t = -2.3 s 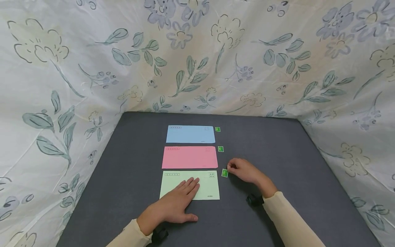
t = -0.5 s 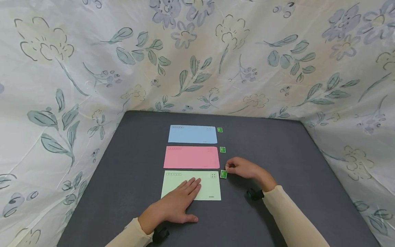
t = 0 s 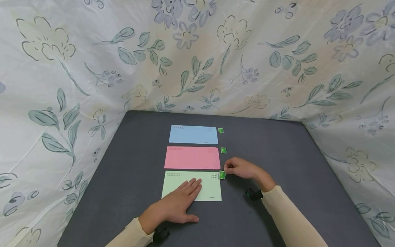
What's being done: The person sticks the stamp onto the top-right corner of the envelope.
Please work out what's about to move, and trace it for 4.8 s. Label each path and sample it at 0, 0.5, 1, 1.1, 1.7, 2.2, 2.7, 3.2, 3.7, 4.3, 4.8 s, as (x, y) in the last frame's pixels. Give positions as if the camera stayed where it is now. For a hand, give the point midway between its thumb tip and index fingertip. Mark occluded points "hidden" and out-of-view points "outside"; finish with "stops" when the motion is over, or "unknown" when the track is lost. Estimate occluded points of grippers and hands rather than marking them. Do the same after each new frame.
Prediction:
green postage stamp: (222, 175) (221, 175) (219, 175) (219, 175) (218, 175) (218, 174) (217, 174) (217, 174) (216, 174) stops
right hand: (227, 173) (225, 173) (224, 173) (224, 173) (223, 173) (223, 172) (222, 172) (222, 172) (220, 172) stops

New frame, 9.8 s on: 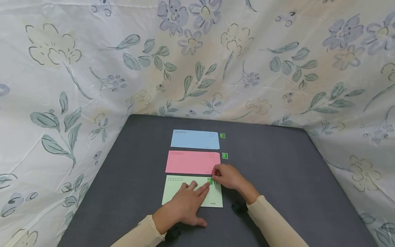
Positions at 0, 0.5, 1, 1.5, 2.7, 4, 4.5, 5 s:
left hand: (210, 208) (210, 207) (211, 204) (211, 194) (208, 177) (209, 178) unknown
right hand: (214, 179) (214, 178) (215, 177) (216, 176) (215, 176) (231, 158) (238, 152) (237, 150)

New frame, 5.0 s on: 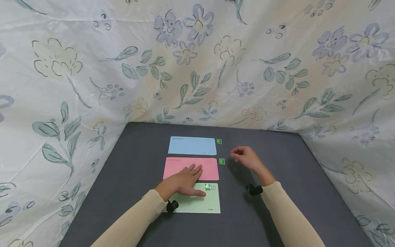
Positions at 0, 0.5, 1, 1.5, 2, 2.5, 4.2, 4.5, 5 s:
right hand: (233, 154) (231, 157) (231, 157) (230, 158) (230, 158) (229, 158) (227, 158) stops

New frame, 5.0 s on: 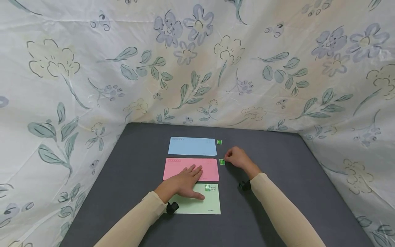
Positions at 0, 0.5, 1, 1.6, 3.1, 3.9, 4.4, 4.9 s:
green postage stamp: (222, 162) (222, 163) (222, 163) (222, 163) (219, 162) (215, 163) (213, 163) (210, 163)
right hand: (227, 159) (226, 160) (227, 161) (226, 160) (224, 160) (219, 160) (217, 160) (215, 160)

